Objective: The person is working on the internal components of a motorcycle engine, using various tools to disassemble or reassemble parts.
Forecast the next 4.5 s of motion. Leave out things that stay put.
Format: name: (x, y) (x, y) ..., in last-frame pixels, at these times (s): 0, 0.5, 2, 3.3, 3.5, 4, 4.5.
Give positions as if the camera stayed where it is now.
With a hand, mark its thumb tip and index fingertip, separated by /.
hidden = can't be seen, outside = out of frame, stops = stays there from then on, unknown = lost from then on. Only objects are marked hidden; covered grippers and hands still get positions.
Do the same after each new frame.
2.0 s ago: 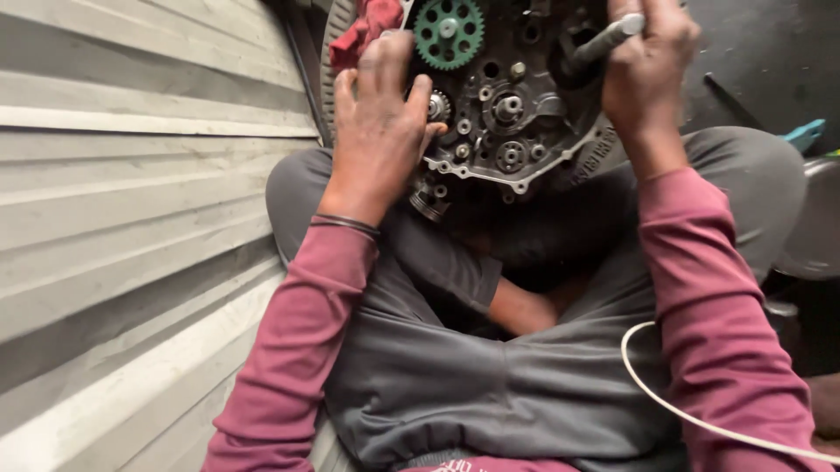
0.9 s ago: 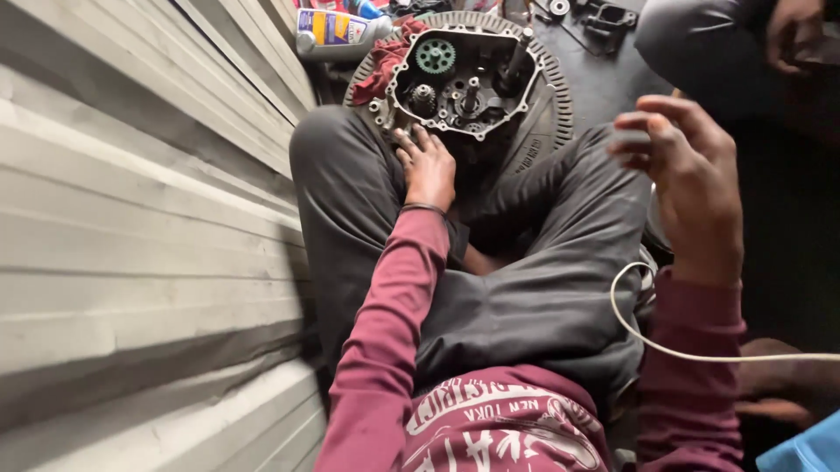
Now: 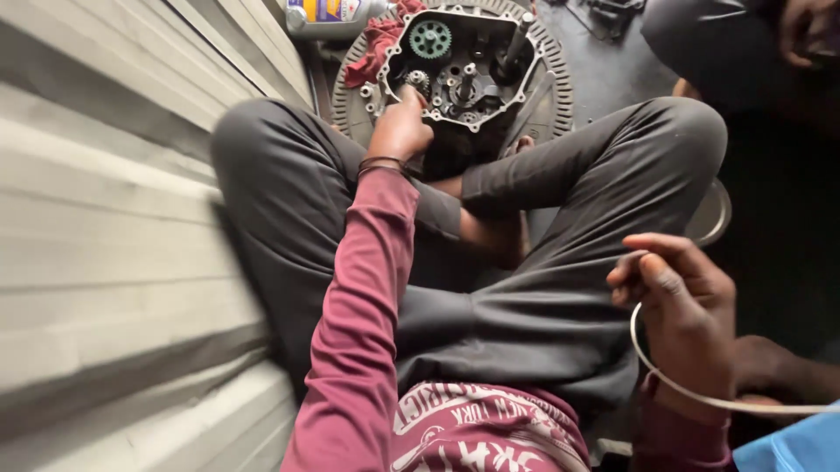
open engine crankcase with green gear: (459, 69) (459, 69) (467, 95) (464, 101) stops
left hand: (419, 126)/(417, 102) (407, 81)/(394, 51) (415, 26)/(404, 40) (501, 145)/(515, 124) (487, 149)/(512, 123) stops
right hand: (650, 259)/(631, 242) (535, 141)/(539, 128) (544, 37)/(540, 50) (593, 386)/(594, 377) (639, 327)/(645, 320) (640, 307)/(642, 301) (610, 307)/(631, 307)

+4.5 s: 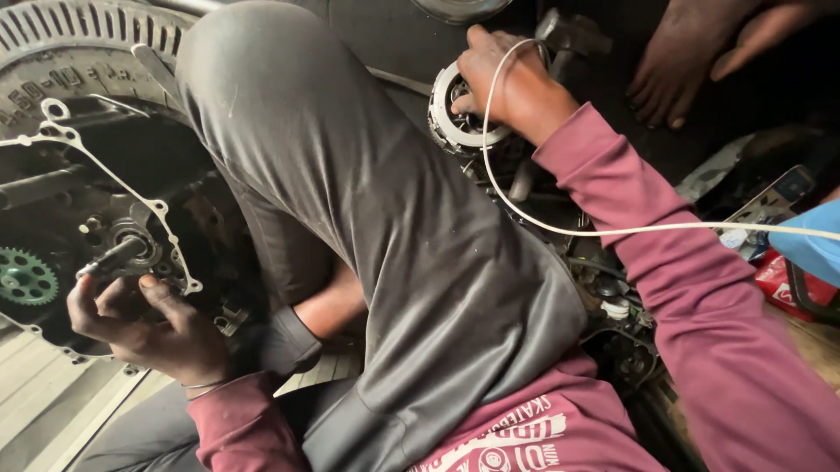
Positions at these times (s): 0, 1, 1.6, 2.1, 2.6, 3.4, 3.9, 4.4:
round metal disc with holes: hidden (497, 94) (544, 121) (415, 171) hidden hidden (283, 209) (295, 213)
left hand: (147, 294)/(88, 281) (148, 288)/(84, 287) (130, 317)/(118, 312) (429, 190)/(427, 162) (287, 193)/(310, 203) (296, 188)/(316, 201) (290, 190)/(312, 200) (308, 190)/(322, 200)
right hand: (459, 108)/(474, 75) (505, 95)/(498, 84) (567, 115)/(561, 97) (540, 100)/(528, 91) (492, 81)/(489, 52) outside (473, 107)/(463, 87) (556, 34)/(554, 23)

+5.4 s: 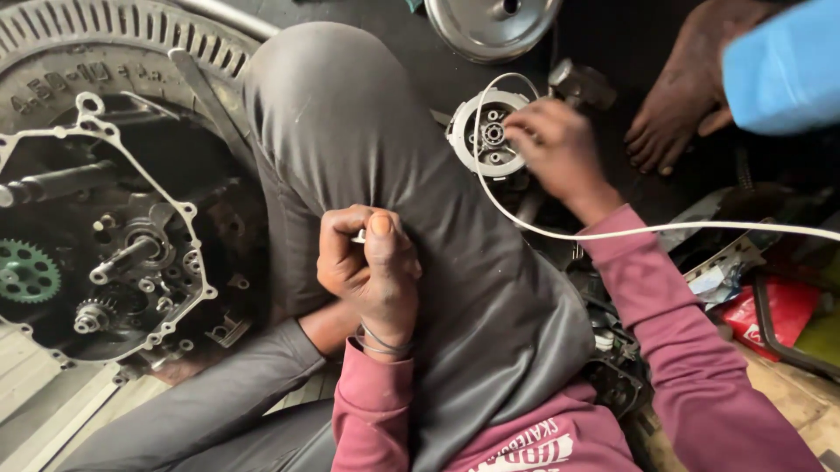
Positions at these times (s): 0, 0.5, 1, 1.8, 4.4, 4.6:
small ball bearing: (493, 134) (498, 133) hidden hidden outside outside
left hand: (377, 216)/(377, 224) (381, 216)/(379, 223) (383, 212)/(383, 221) (389, 214)/(388, 228) (337, 246)/(348, 227) (309, 223)/(320, 212)
right hand: (511, 125)/(516, 113) (500, 145)/(504, 125) (555, 21)/(567, 17) (567, 230)/(569, 225) outside outside

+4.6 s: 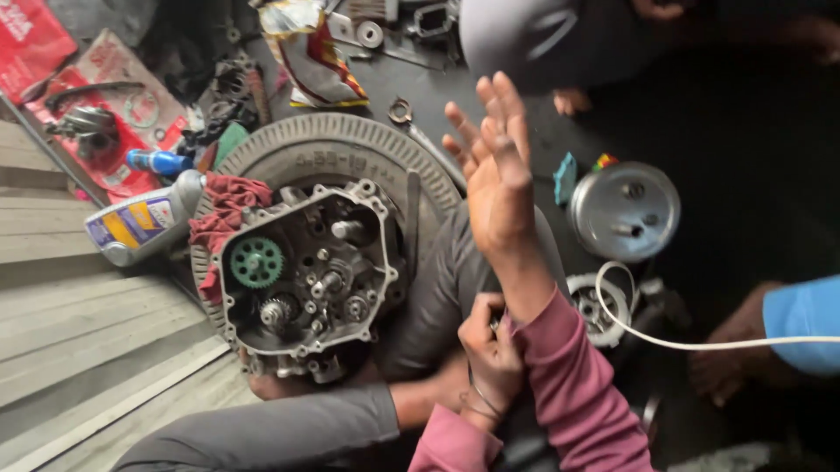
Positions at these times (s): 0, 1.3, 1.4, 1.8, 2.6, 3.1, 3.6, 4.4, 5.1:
left hand: (508, 312)/(510, 308) (516, 300)/(519, 306) (510, 300)/(516, 308) (481, 320)/(497, 330) (496, 323)/(505, 338) (494, 320)/(506, 337) (490, 310)/(501, 324) (482, 312)/(495, 325) (484, 309)/(494, 324)

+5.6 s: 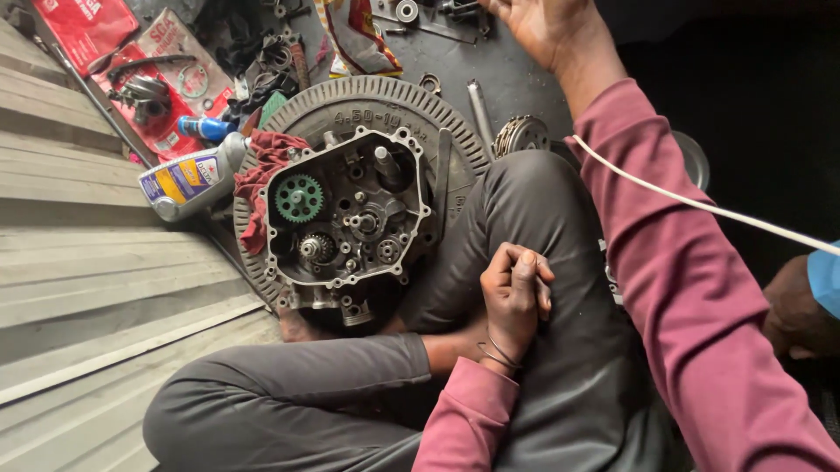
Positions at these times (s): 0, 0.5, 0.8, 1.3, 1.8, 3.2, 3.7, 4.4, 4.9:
bent metal rod tool: hidden hidden hidden hidden (458, 45) hidden (796, 313) outside (732, 260)
left hand: (526, 253)/(535, 268) (522, 250)/(531, 266) (521, 248)/(529, 264) (519, 244)/(527, 261) (512, 239)/(523, 255) (460, 48)/(462, 62) (460, 9)/(462, 18) (431, 6)/outside (413, 271)/(420, 270)

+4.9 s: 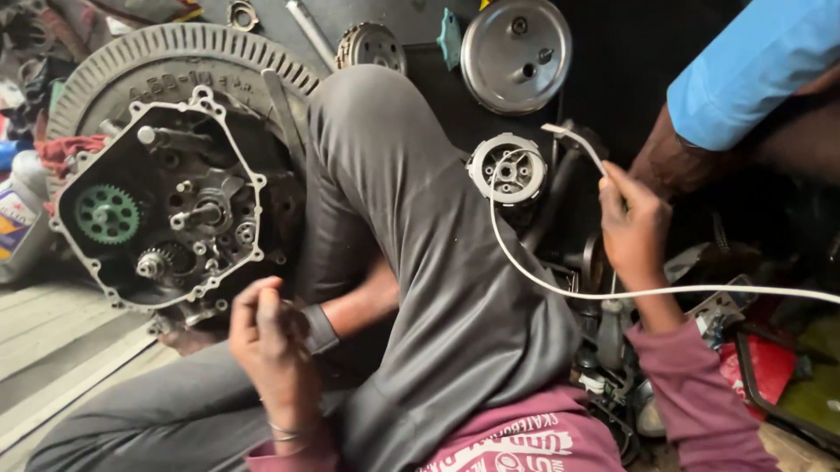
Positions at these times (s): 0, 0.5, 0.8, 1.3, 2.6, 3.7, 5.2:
bent metal rod tool: (591, 153) (552, 160) (550, 162) (601, 161) (569, 168) (577, 236) (539, 173)
left hand: (265, 288)/(276, 281) (283, 291)/(290, 283) (282, 290)/(289, 282) (296, 278)/(304, 264) (341, 239)/(356, 232) (426, 246)/(442, 239) (377, 225)/(388, 259)
right hand: (598, 180)/(602, 165) (566, 176)/(565, 163) (565, 178)/(563, 164) (628, 199)/(627, 177) (586, 192)/(588, 178) (623, 279)/(615, 246) (554, 189)/(552, 174)

